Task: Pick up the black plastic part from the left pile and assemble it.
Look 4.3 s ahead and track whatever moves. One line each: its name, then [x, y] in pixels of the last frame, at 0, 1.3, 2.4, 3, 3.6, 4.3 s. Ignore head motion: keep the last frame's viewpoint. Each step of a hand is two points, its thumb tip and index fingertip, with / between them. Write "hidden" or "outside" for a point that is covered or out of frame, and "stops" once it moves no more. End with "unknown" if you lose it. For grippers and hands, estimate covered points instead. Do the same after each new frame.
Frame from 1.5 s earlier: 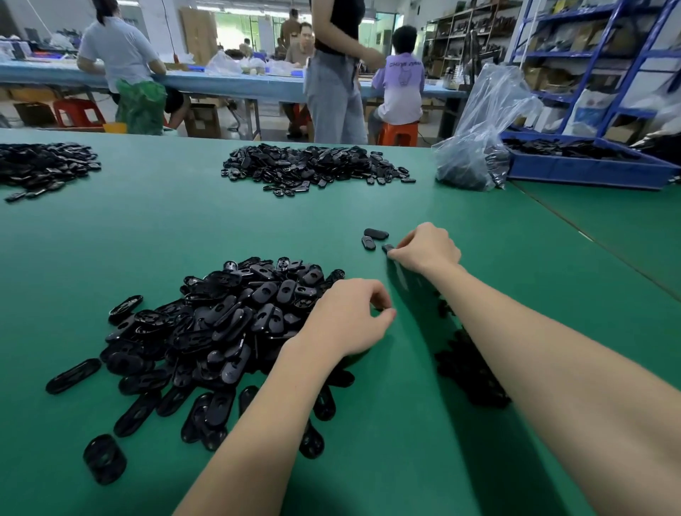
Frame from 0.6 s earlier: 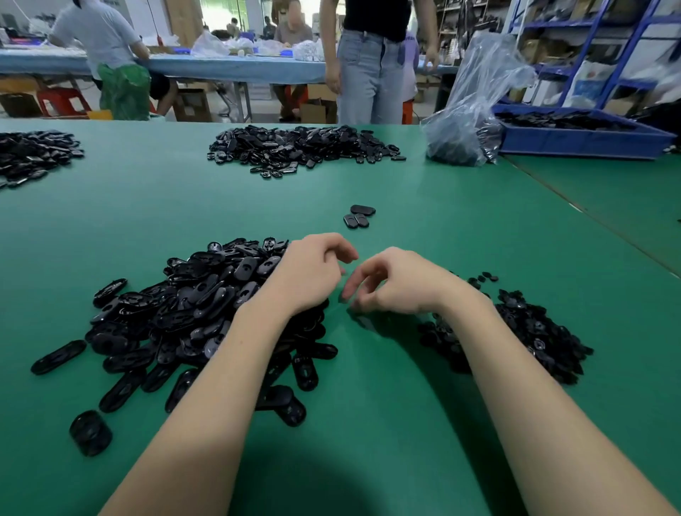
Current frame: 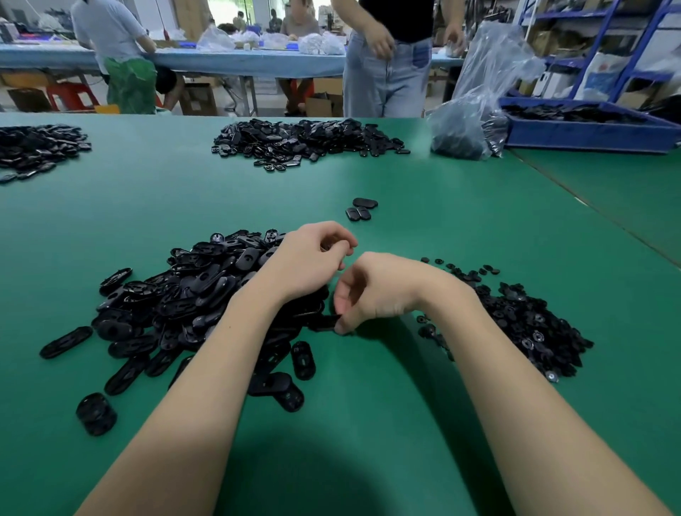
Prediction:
black oval plastic part: [325, 322] [370, 253] stops
left hand: [343, 242]/[356, 245] [363, 265]/[367, 244] [366, 266]/[371, 252] [361, 267]/[370, 255] [354, 261]/[368, 253] [363, 258]/[371, 250]
right hand: [333, 332]/[343, 318] [412, 318]/[417, 311] [391, 249]/[390, 245] [387, 257]/[385, 254] [385, 256]/[375, 257] [379, 257]/[384, 255]

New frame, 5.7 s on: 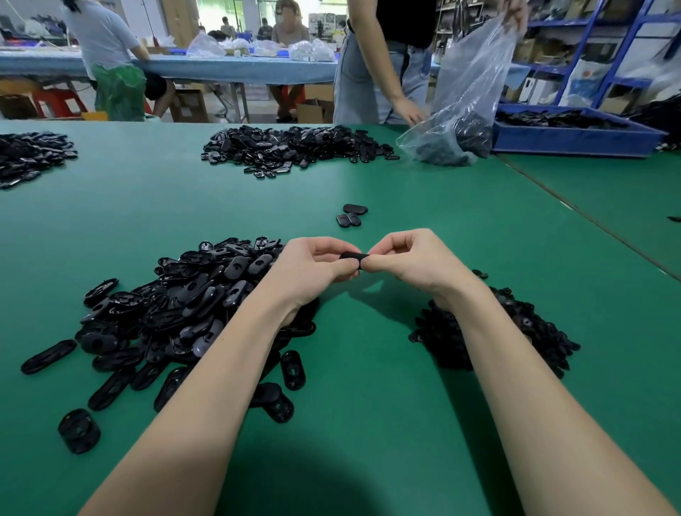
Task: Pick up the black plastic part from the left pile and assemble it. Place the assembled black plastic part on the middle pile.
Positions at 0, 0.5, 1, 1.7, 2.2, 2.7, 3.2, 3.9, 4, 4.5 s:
black oval plastic part: [354, 257] [354, 255] [355, 251] [367, 219] stops
black oval plastic part: hidden hidden hidden hidden hidden hidden hidden [315, 305] [327, 305] [380, 270]
left hand: [355, 269]/[359, 259] [344, 264]/[343, 249] [342, 251]/[340, 245] [364, 279]/[364, 283] [356, 272]/[364, 276] [318, 264]/[336, 265] [317, 267]/[333, 269] [317, 270]/[333, 272] [320, 271]/[333, 271] [376, 270]/[379, 272]
right hand: [360, 265]/[371, 266] [361, 265]/[360, 249] [360, 260]/[360, 250] [370, 222]/[374, 217] [369, 218]/[362, 213] [322, 323]/[324, 313] [320, 321]/[319, 310] [320, 303]/[327, 299] [332, 298]/[337, 290] [388, 258]/[385, 258]

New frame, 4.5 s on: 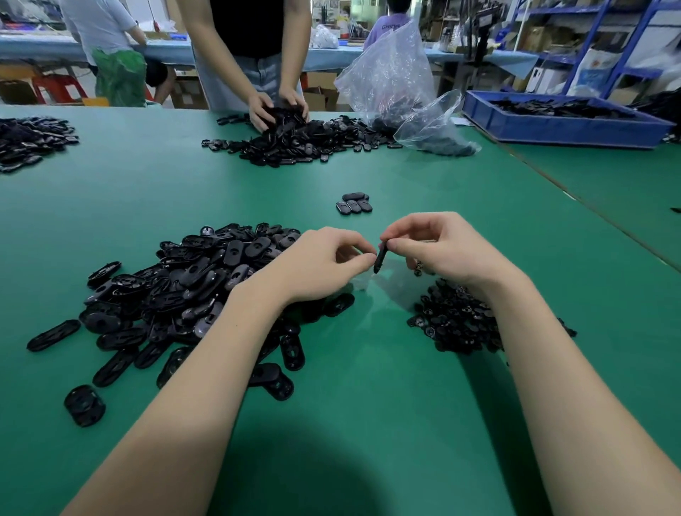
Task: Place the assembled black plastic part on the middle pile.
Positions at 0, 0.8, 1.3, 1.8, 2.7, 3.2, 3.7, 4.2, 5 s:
black oval plastic part: [380, 256] [364, 256] [361, 257] [365, 252] [372, 257] [371, 245] [371, 250] [371, 247] [366, 245]
left hand: [376, 255]/[379, 258] [364, 254]/[382, 257] [362, 261]/[378, 253] [366, 255]/[378, 246] [362, 265]/[369, 245] [370, 262]/[369, 241] [372, 266]/[372, 245] [364, 254]/[365, 245] [369, 252]/[365, 242]
right hand: [388, 244]/[385, 244] [411, 300]/[414, 288] [387, 261]/[390, 260] [380, 265]/[377, 262] [380, 253]/[381, 249] [376, 251]/[380, 247] [373, 253]/[381, 248] [371, 248]/[381, 248] [373, 249]/[386, 252]

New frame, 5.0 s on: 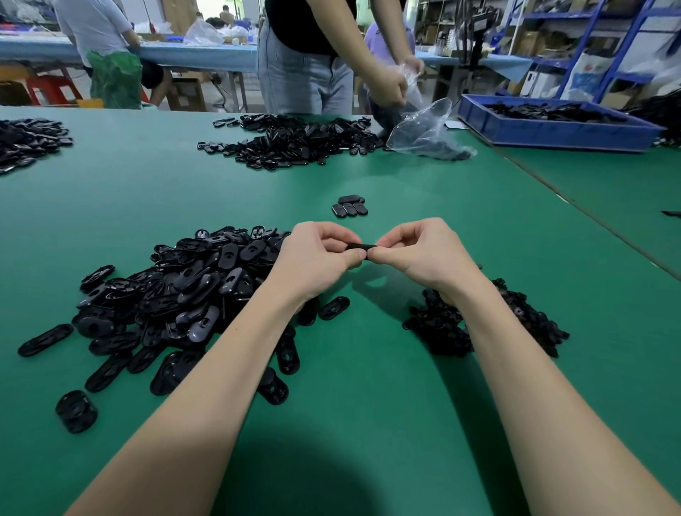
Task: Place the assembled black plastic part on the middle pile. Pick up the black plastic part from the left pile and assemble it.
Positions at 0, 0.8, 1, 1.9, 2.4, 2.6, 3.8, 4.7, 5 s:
black oval plastic part: [362, 248] [359, 244] [377, 218] [372, 208] stops
black oval plastic part: [334, 309] [334, 309] [334, 309] [334, 309] [342, 301] [373, 276] [372, 263] [361, 259] [363, 258]
left hand: [365, 255]/[361, 245] [353, 243]/[352, 226] [362, 256]/[362, 245] [324, 258]/[351, 257] [349, 260]/[358, 256] [362, 266]/[370, 259] [375, 276]/[370, 262] [351, 265]/[362, 252] [356, 265]/[359, 251]
right hand: [369, 252]/[382, 255] [364, 252]/[368, 245] [379, 224]/[383, 219] [371, 234]/[369, 236] [346, 303]/[343, 298] [375, 268]/[378, 281] [386, 280]/[390, 279] [379, 257]/[385, 254] [376, 254]/[376, 255]

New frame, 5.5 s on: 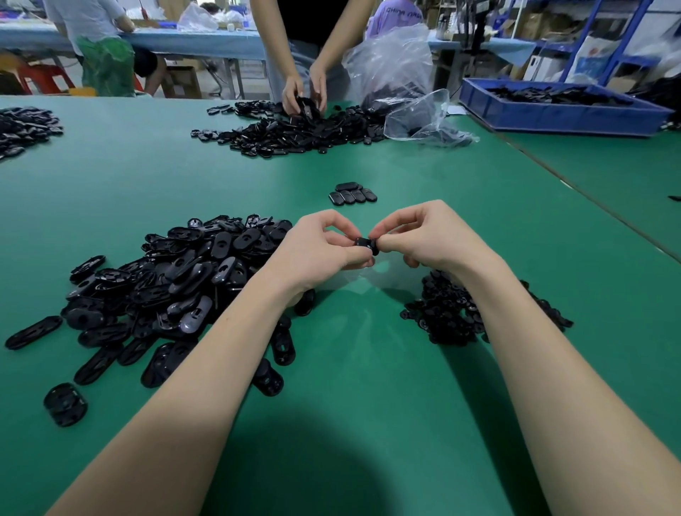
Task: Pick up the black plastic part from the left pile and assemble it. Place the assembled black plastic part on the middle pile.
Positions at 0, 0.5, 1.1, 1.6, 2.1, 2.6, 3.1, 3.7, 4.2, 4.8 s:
black oval plastic part: [366, 245] [369, 248] [371, 247] [364, 244] [359, 239] [360, 241] [356, 236] [359, 191] [353, 194] [353, 194]
black oval plastic part: [304, 303] [304, 303] [304, 303] [304, 303] [304, 303] [304, 303] [304, 303] [304, 303] [304, 303] [318, 290]
left hand: [370, 258]/[357, 242] [375, 262]/[359, 247] [374, 257]/[362, 243] [361, 252]/[355, 241] [363, 247]/[352, 237] [361, 250]/[352, 239] [359, 241]/[348, 233] [361, 242]/[357, 244] [316, 232]/[335, 225] [320, 237]/[336, 232]
right hand: [381, 243]/[370, 241] [374, 251]/[378, 248] [371, 245]/[380, 235] [368, 247]/[377, 246] [367, 243]/[376, 247] [368, 245]/[379, 248] [362, 239]/[373, 237] [360, 197]/[361, 193] [351, 218]/[346, 217] [313, 298]/[326, 282]

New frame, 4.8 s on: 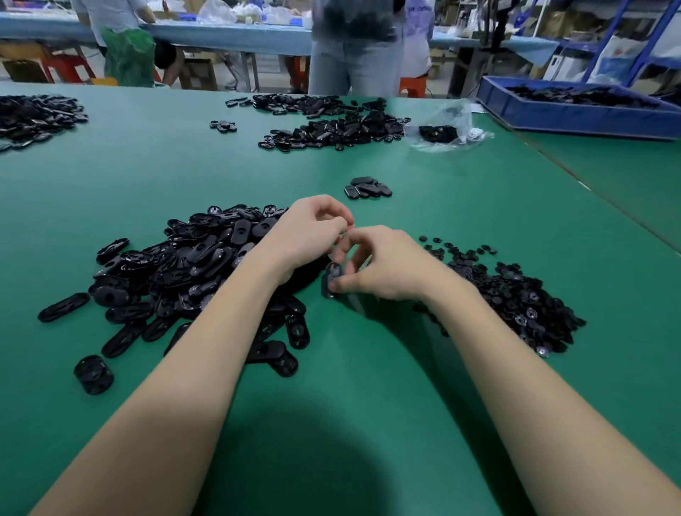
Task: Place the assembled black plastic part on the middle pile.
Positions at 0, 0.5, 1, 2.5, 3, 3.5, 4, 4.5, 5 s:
black oval plastic part: [333, 279] [391, 247] [382, 244] [380, 227] [379, 220] [375, 216] [370, 221] [368, 223] [365, 214]
left hand: [336, 228]/[352, 223] [381, 249]/[382, 247] [373, 253]/[377, 240] [376, 214]/[373, 223] [372, 212]/[374, 211] [362, 212]/[370, 207] [371, 232]/[372, 220] [368, 232]/[368, 220] [362, 218]/[359, 208]
right hand: [328, 287]/[341, 271] [396, 246]/[392, 239] [423, 295]/[426, 285] [386, 227]/[385, 226] [384, 223]/[384, 221] [373, 215]/[382, 219] [376, 225]/[381, 230] [374, 229]/[387, 234] [374, 221]/[376, 214]

